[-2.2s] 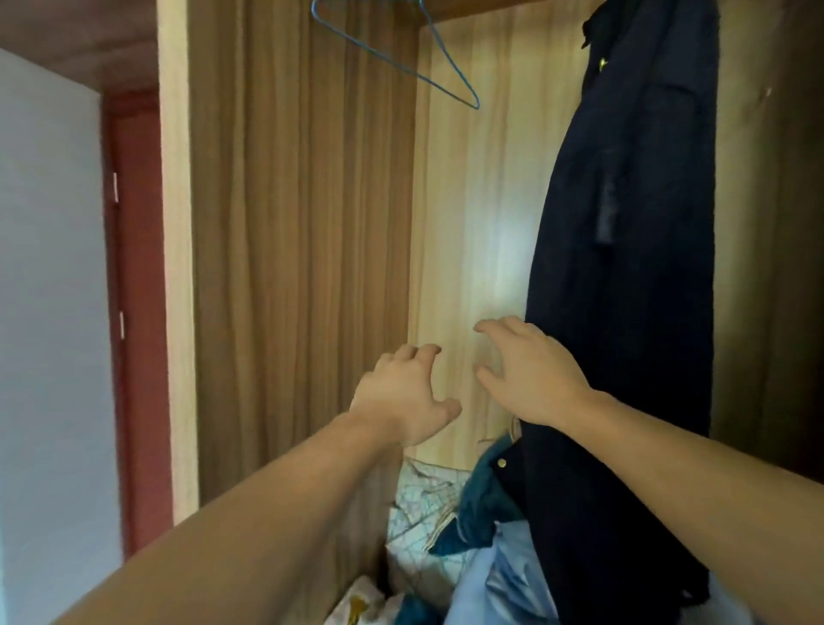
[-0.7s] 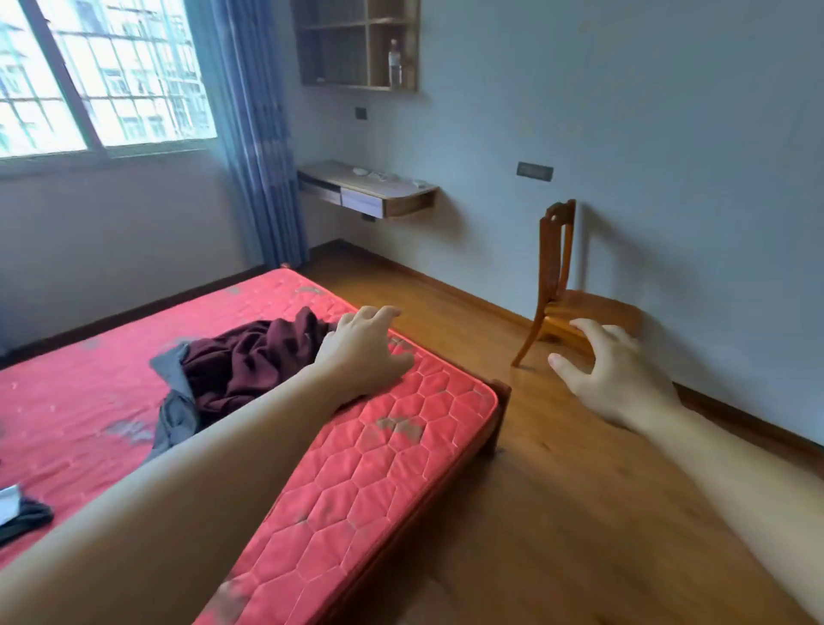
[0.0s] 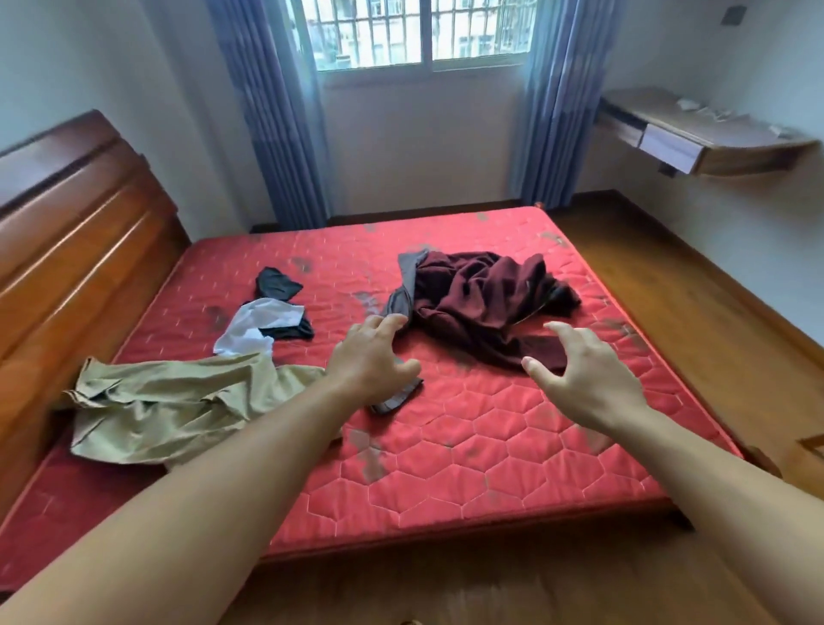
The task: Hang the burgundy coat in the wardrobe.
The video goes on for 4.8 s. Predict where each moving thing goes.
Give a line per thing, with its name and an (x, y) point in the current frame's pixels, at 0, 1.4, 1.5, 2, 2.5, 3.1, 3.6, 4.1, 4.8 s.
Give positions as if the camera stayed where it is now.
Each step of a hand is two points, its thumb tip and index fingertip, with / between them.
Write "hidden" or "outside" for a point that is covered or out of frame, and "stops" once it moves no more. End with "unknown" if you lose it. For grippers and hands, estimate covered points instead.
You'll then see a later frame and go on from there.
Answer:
burgundy coat: (487, 299) (487, 299) (487, 299) (479, 290) (495, 305) (524, 217) (603, 170) (614, 217) (792, 210)
left hand: (415, 359)/(403, 314) (459, 320)/(451, 299) (454, 327)/(449, 303) (453, 332)/(444, 326) (506, 326)/(498, 339) (501, 193)/(485, 186) (549, 101)/(545, 111) (683, 13)/(710, 10) outside
right hand: (525, 357)/(546, 323) (499, 316)/(502, 290) (489, 328)/(491, 299) (483, 335)/(477, 324) (517, 314)/(513, 319) (551, 156)/(547, 156) (676, 61)/(681, 53) (743, 99)/(784, 73) outside

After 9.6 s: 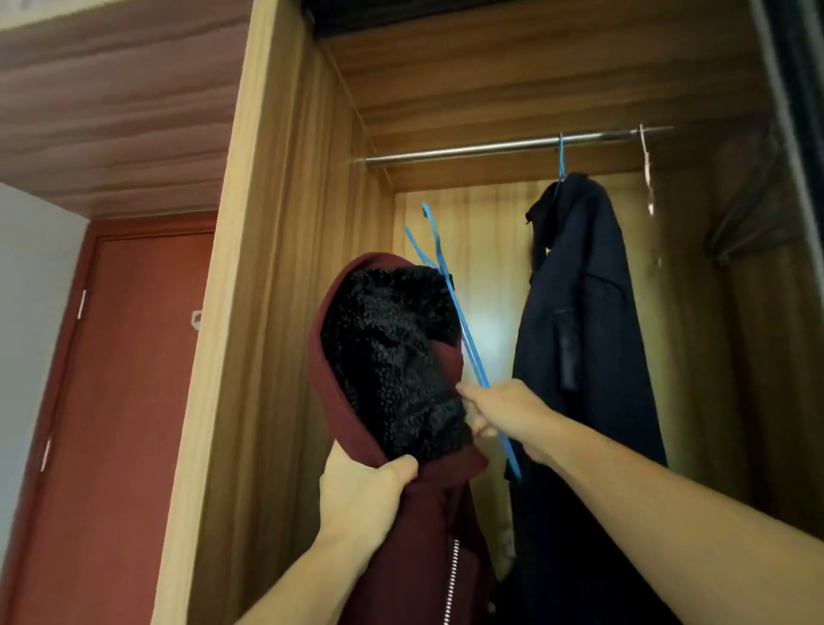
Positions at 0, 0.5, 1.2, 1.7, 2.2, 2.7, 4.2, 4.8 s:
burgundy coat: (412, 483) outside outside hidden hidden hidden hidden hidden
blue clothes hanger: (461, 316) (497, 374) outside outside hidden outside outside hidden
left hand: (412, 458)/(401, 458) outside/(395, 620) outside outside outside unknown
right hand: (456, 389)/(465, 422) (507, 426)/(516, 482) outside outside unknown

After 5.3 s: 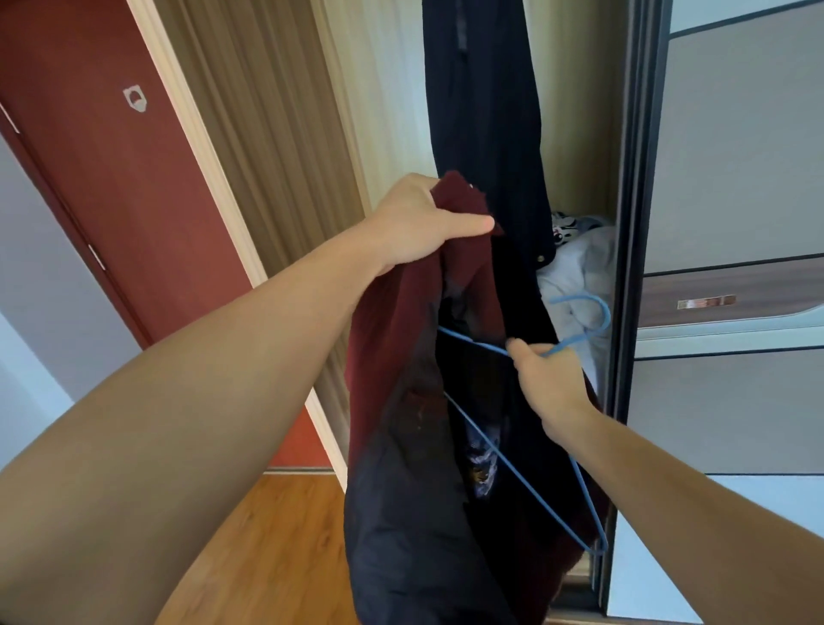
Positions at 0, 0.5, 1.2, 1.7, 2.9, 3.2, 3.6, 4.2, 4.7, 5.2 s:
burgundy coat: (444, 425) (463, 402) (463, 382) (438, 417) (399, 407) (405, 406) (414, 407) (394, 424) (405, 407) (412, 412)
blue clothes hanger: (521, 387) (533, 339) (567, 271) (552, 282) (393, 241) (381, 249) (390, 236) (412, 259) (392, 240) (391, 236)
left hand: (487, 225)/(476, 220) (432, 263)/(437, 250) (474, 241)/(465, 232) (466, 262)/(446, 261) (312, 262)/(302, 260) (295, 270)/(295, 265) (297, 245)/(288, 239) (329, 272)/(323, 263) (311, 267)/(311, 256) (319, 279)/(314, 271)
right hand: (512, 343)/(543, 367) (548, 287)/(566, 320) (568, 197)/(581, 237) (539, 210)/(579, 249) (512, 306)/(527, 308) (517, 265)/(519, 258) (514, 218)/(514, 190) (487, 219)/(486, 227) (475, 264)/(497, 261) (353, 205)/(403, 224)

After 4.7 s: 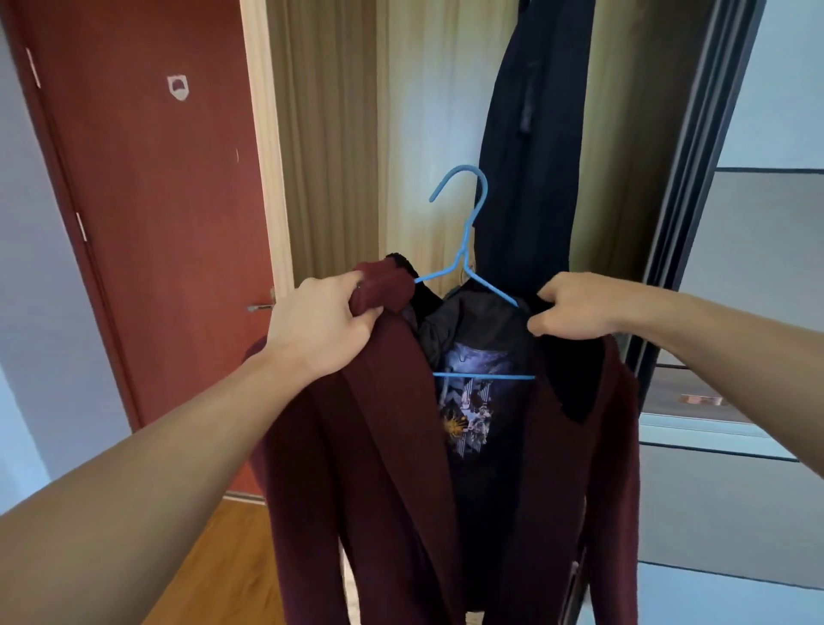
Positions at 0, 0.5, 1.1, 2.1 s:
burgundy coat: (444, 457) (463, 466) (488, 473) (597, 483)
blue clothes hanger: (463, 290) (473, 288) (490, 288) (522, 274)
left hand: (379, 299)/(378, 288) (387, 313)/(380, 303) (325, 337)/(338, 312) (590, 322)/(604, 336)
right hand: (532, 328)/(550, 329) (440, 251)/(491, 280) (465, 255)/(499, 258) (523, 270)/(518, 276)

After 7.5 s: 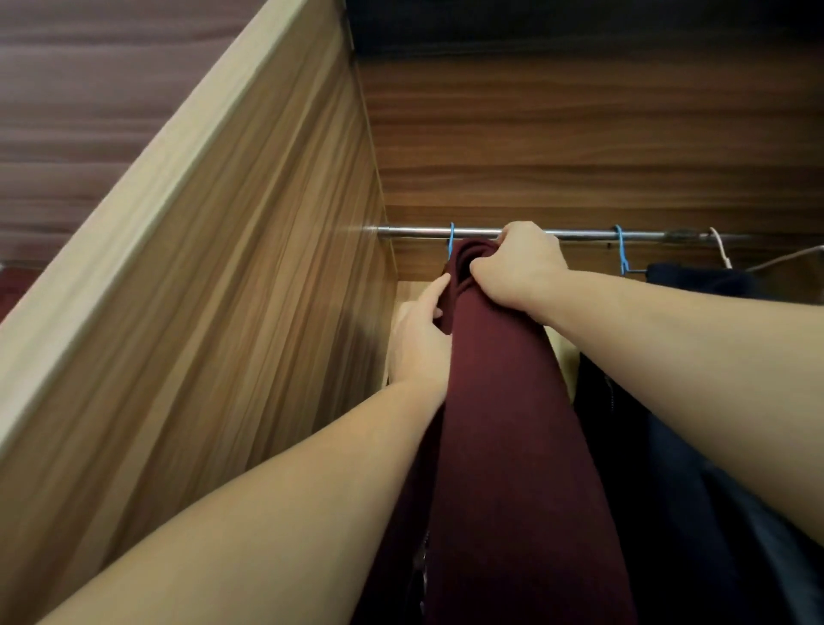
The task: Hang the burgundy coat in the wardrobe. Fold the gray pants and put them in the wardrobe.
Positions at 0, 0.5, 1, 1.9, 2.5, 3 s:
burgundy coat: (502, 464) (525, 540) outside outside outside hidden
left hand: (461, 312)/(453, 273) (572, 374)/(525, 329) outside/(532, 585) outside unknown
right hand: (478, 259)/(487, 257) (493, 280)/(538, 281) (540, 502)/(547, 477) outside unknown

